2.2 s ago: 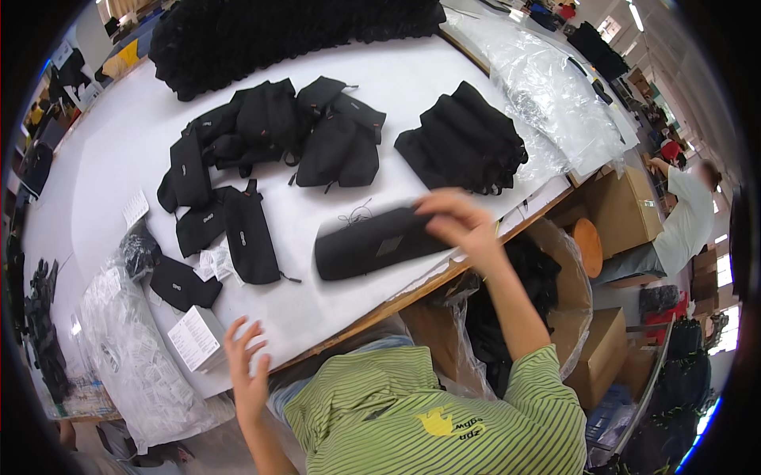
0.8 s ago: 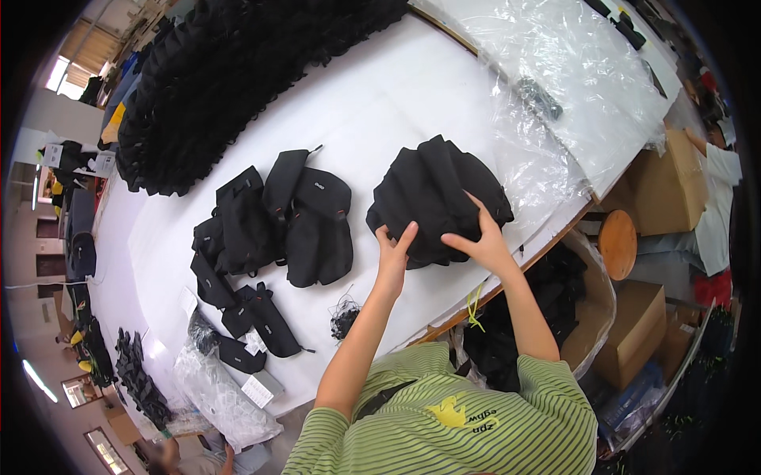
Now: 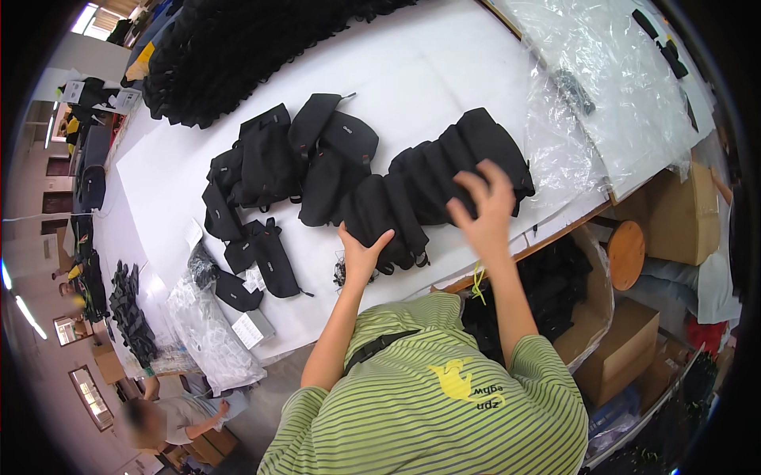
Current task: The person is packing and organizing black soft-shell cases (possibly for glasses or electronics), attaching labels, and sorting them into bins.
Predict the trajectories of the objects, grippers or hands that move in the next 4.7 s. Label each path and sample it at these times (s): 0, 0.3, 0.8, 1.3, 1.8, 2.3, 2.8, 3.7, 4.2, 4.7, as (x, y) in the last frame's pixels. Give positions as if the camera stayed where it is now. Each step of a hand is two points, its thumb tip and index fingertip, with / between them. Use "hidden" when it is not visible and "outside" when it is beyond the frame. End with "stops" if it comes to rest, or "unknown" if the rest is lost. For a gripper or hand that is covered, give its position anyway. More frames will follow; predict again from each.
stack of black pouches: (430, 188) (433, 185) (433, 185) (433, 182) (441, 182) (444, 187) (452, 186) (453, 189) (440, 193) (440, 195)
left hand: (391, 232)/(349, 218) (390, 231)/(347, 215) (411, 226)/(369, 193) (398, 230)/(351, 208) (409, 216)/(376, 196) (401, 210)/(375, 188) (401, 212)/(372, 190) (398, 213)/(368, 193) (396, 217)/(364, 196) (383, 221)/(376, 218)
right hand: (453, 205)/(464, 174) (492, 171)/(503, 151) (456, 195)/(475, 160) (427, 212)/(425, 195) (436, 212)/(444, 196) (446, 214)/(456, 192) (505, 170)/(526, 151) (516, 162)/(531, 149) (459, 194)/(473, 169) (508, 163)/(528, 157)

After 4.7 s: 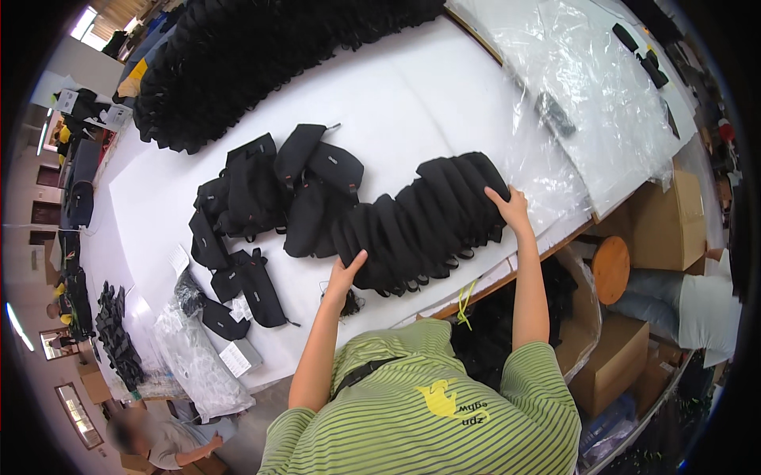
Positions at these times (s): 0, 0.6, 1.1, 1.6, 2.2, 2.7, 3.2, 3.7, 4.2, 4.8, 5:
stack of black pouches: (419, 223) (419, 225) (423, 219) (307, 89) (286, 95) (281, 97) (283, 108) stops
thin black tag string: hidden hidden hidden hidden hidden hidden hidden hidden (365, 275) (341, 283) (327, 298)
left hand: (364, 253)/(357, 249) (378, 258)/(357, 245) (417, 240)/(380, 231) (289, 107)/(276, 111) (287, 91)/(272, 74) (303, 80)/(300, 73) (192, 185)/(204, 171) (248, 307)/(245, 297) (224, 348)/(214, 340) (231, 354)/(223, 353) (225, 354)/(217, 354)
right hand: (484, 189)/(504, 181) (476, 189)/(498, 175) (460, 218)/(470, 193) (342, 71)/(356, 62) (319, 60)/(331, 45) (326, 59)/(335, 45) (386, 163)/(385, 135) (354, 269)/(358, 244) (368, 274)/(373, 272) (344, 269)/(350, 267) (316, 276)/(322, 269)

